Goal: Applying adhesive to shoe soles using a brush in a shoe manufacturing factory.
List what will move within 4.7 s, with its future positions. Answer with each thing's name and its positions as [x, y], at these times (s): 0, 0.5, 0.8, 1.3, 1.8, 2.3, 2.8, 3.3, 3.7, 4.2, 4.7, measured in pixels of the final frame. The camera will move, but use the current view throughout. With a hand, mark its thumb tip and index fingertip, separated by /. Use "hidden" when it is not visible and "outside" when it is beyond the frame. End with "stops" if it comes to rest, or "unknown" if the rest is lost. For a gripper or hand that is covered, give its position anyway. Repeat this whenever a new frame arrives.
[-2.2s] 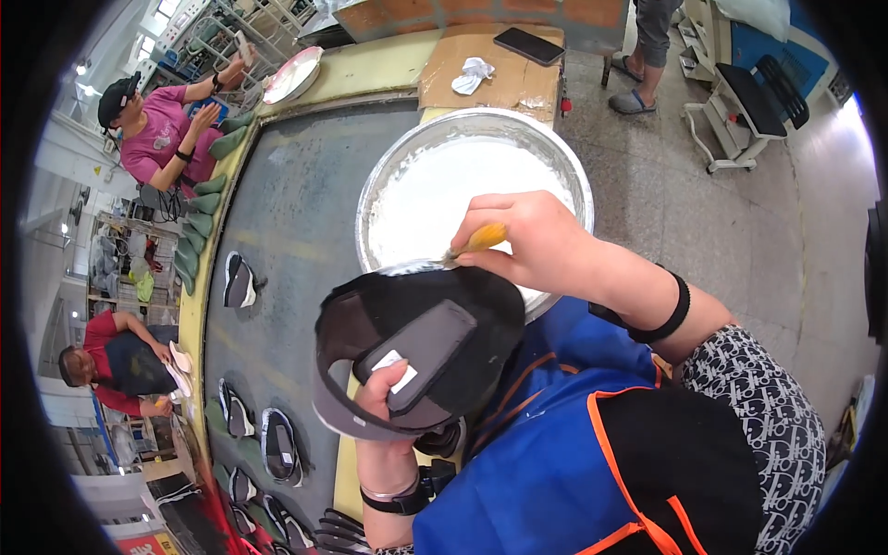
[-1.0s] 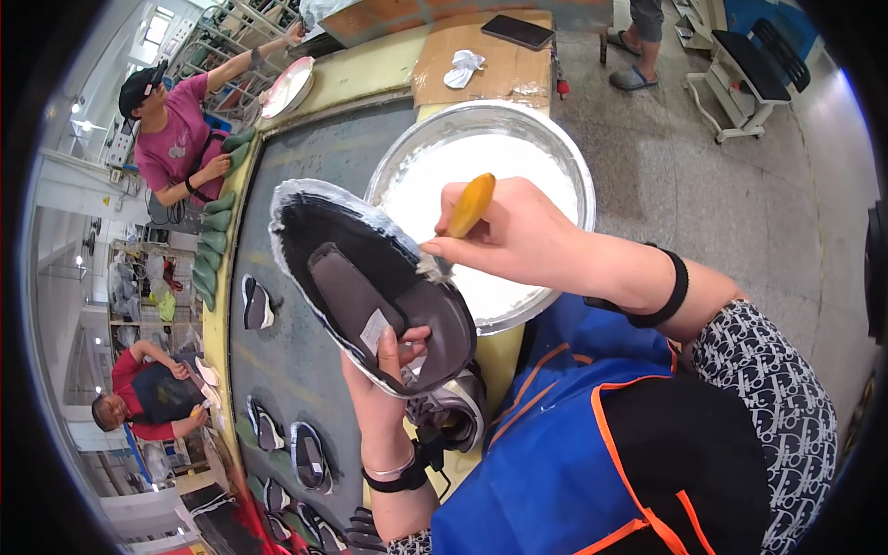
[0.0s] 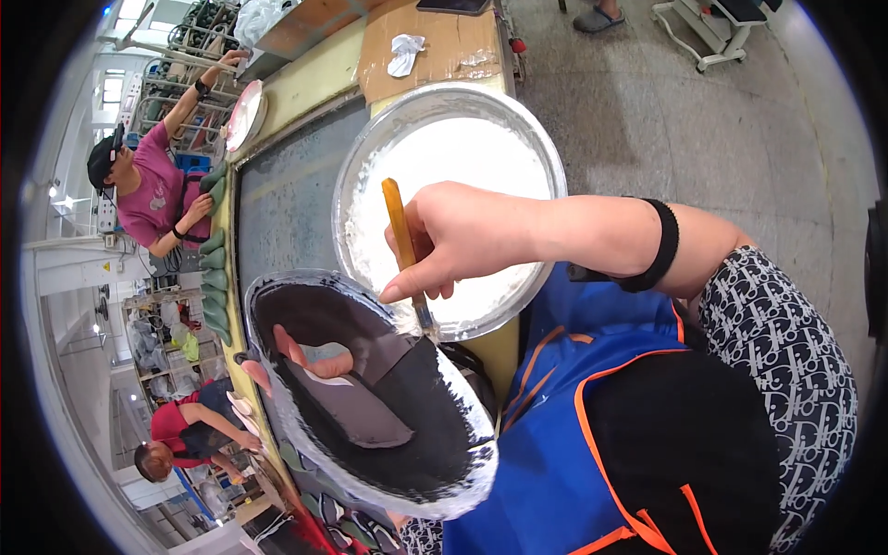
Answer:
yellow-handled glue brush: [408, 257] [422, 266] [455, 186] [469, 182] [505, 113] [529, 92] [526, 100] [526, 105] stops
gray and black shoe upper: [369, 393] [358, 365] [281, 357] [323, 391] stops
left hand: [313, 359]/[272, 351] [305, 357]/[260, 361] [307, 373]/[287, 375] [347, 390]/[349, 375] [350, 406]/[343, 390] [452, 374]/[419, 350] [479, 370]/[447, 360] [467, 369]/[443, 360] stops
right hand: [390, 298]/[434, 278] [406, 303]/[445, 291] [437, 191]/[447, 194] [457, 168]/[456, 171] [496, 94]/[489, 107] [511, 61]/[527, 95] [511, 71]/[523, 98] stops

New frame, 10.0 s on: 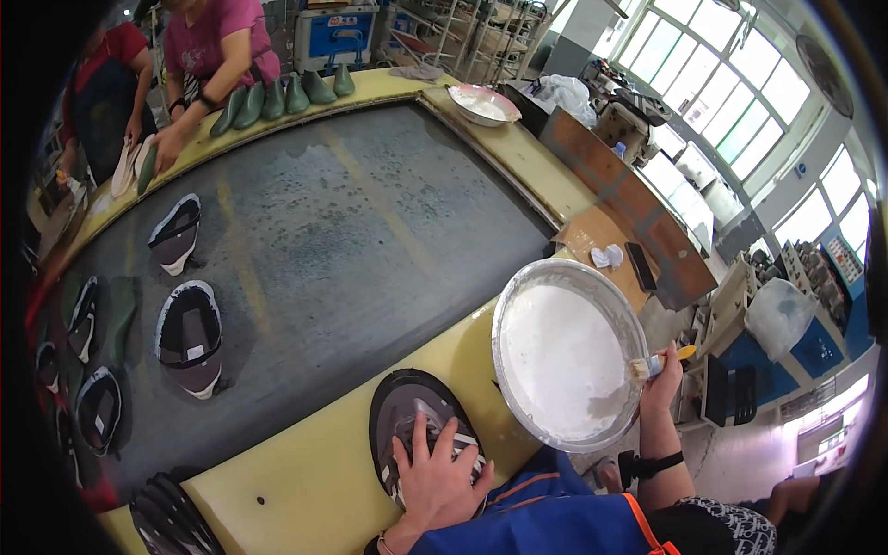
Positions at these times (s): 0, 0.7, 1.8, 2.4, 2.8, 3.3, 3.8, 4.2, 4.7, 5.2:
yellow-handled glue brush: [660, 361] [655, 358] [626, 353] [642, 363] [621, 367] [630, 363] [670, 339] [627, 383] [634, 368] [628, 372]
gray and black shoe upper: [425, 437] [425, 437] [406, 461] [572, 429] [561, 423] [565, 430] [580, 408] [561, 358] [574, 422] [541, 423]
left hand: [487, 469]/[472, 455] [483, 465]/[469, 452] [408, 492]/[391, 448] [556, 425]/[565, 444] [551, 430]/[547, 416] [540, 432]/[524, 397] [540, 440]/[535, 428] [524, 396]/[512, 387] [541, 402]/[514, 360] [508, 362]/[494, 319]
right hand: [677, 343]/[664, 355] [671, 340]/[654, 353] [620, 361]/[619, 356] [637, 369]/[644, 361] [613, 378]/[618, 372] [623, 367]/[619, 370] [663, 341]/[657, 344] [620, 387]/[621, 388] [626, 381]/[628, 373] [623, 378]/[616, 394]

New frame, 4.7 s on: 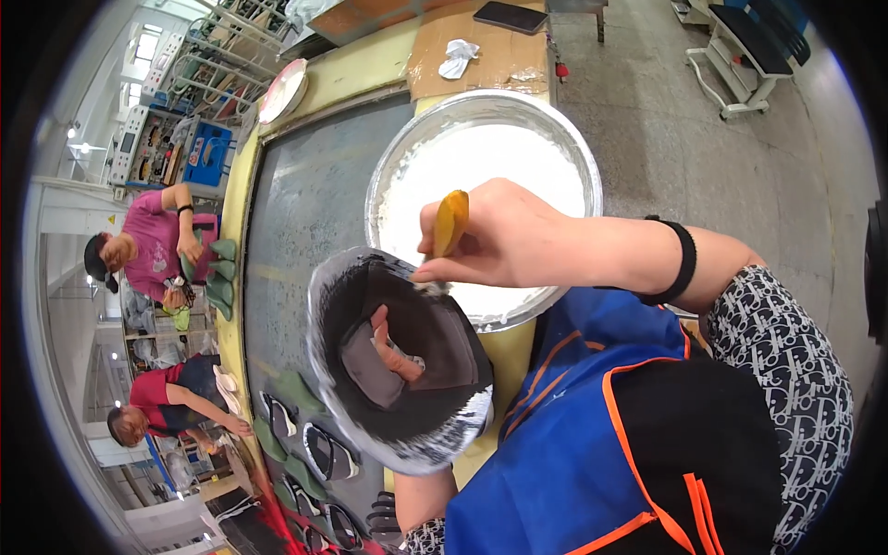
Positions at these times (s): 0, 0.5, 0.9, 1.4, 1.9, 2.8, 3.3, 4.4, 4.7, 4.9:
yellow-handled glue brush: [445, 241] [453, 243] [498, 220] [530, 174] [563, 162] [554, 165] [559, 173] [524, 184] [508, 204] [501, 183]
gray and black shoe upper: [400, 358] [385, 370] [293, 317] [329, 374] [266, 362] stops
gray and black shoe upper: [446, 383] [446, 383] [446, 383] [446, 383] [446, 383] [446, 383] [446, 383] [426, 391] [396, 383] [429, 354]
left hand: [388, 345]/[370, 317] [356, 332]/[325, 320] [323, 332]/[295, 334] [337, 381]/[332, 370] [353, 382]/[337, 368] [491, 403]/[441, 364] [476, 382]/[450, 341] [434, 418]/[391, 396] [377, 407]/[379, 383] [400, 377]/[419, 362]
right hand: [430, 278]/[448, 249] [431, 272]/[462, 274] [477, 236]/[495, 240] [516, 163]/[526, 166] [552, 140]/[554, 147] [547, 145]/[551, 154] [548, 148]/[554, 159] [515, 193]/[518, 183] [501, 217]/[504, 205] [490, 206]/[498, 193]

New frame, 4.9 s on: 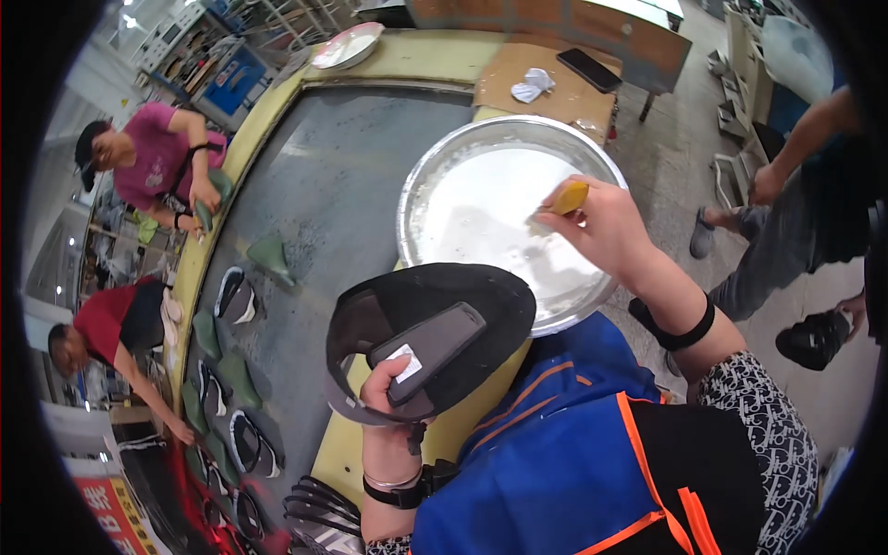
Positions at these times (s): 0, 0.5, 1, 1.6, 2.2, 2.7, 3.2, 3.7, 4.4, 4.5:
yellow-handled glue brush: [559, 204] [538, 231] [538, 232] [527, 198] [498, 233] [477, 259] [490, 254] [528, 245] [611, 183] [615, 178]
gray and black shoe upper: [427, 341] [439, 338] [429, 324] [441, 302] [397, 274] [416, 318] [449, 322] [284, 319] [260, 384] [264, 395]
left hand: [392, 355]/[416, 346] [411, 350]/[425, 327] [408, 342]/[417, 320] [458, 350]/[455, 345] [415, 313]/[423, 311] [394, 312]/[383, 290] [358, 309]/[319, 310] [336, 320]/[295, 331] [296, 396]/[300, 385] [296, 392]/[298, 384]
right hand: [543, 220]/[552, 212] [521, 244]/[529, 234] [519, 237]/[531, 242] [512, 200]/[521, 204] [475, 255]/[497, 239] [460, 280]/[487, 257] [474, 286]/[491, 274] [523, 238]/[531, 237] [612, 165]/[614, 173] [617, 160]/[618, 169]

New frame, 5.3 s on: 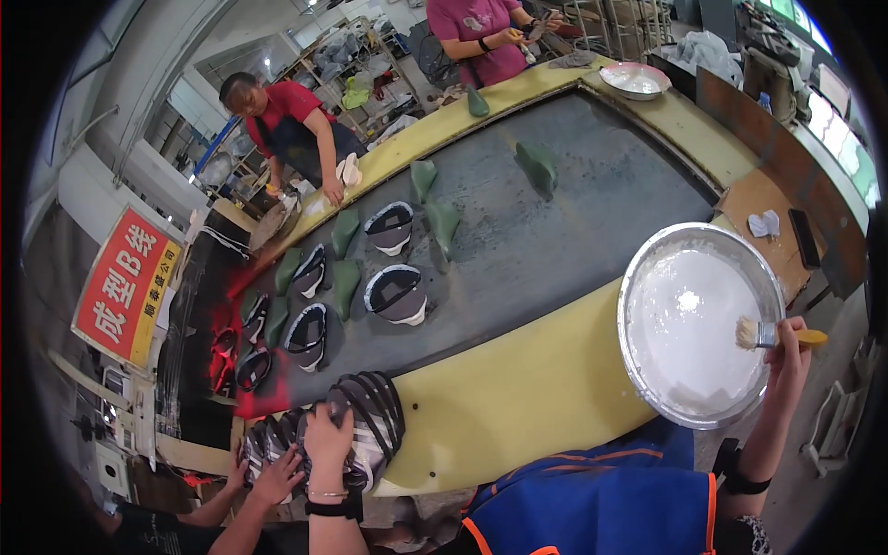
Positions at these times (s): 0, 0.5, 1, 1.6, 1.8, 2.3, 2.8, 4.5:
yellow-handled glue brush: [780, 336] [776, 347] [765, 341] [722, 336] [740, 330] [735, 341] [731, 339] [715, 328]
stack of gray shoe uppers: [365, 423] [461, 406] [577, 391] [634, 448] stops
gray and black shoe upper: [355, 440] [455, 419] [566, 404] [603, 363] [648, 366] [675, 364] [683, 350] [680, 303]
left hand: [351, 413]/[329, 402] [439, 419]/[429, 384] [511, 432]/[545, 383] [527, 361]/[547, 348] [580, 358]/[600, 370] [609, 355]/[620, 345] [617, 348]/[618, 334] [613, 318]/[614, 329]
right hand: [787, 324]/[784, 329] [784, 335]/[782, 335] [780, 335]/[767, 327] [716, 342]/[724, 341] [731, 337]/[736, 331] [723, 348]/[729, 340] [719, 336]/[721, 346] [702, 327]/[720, 328]

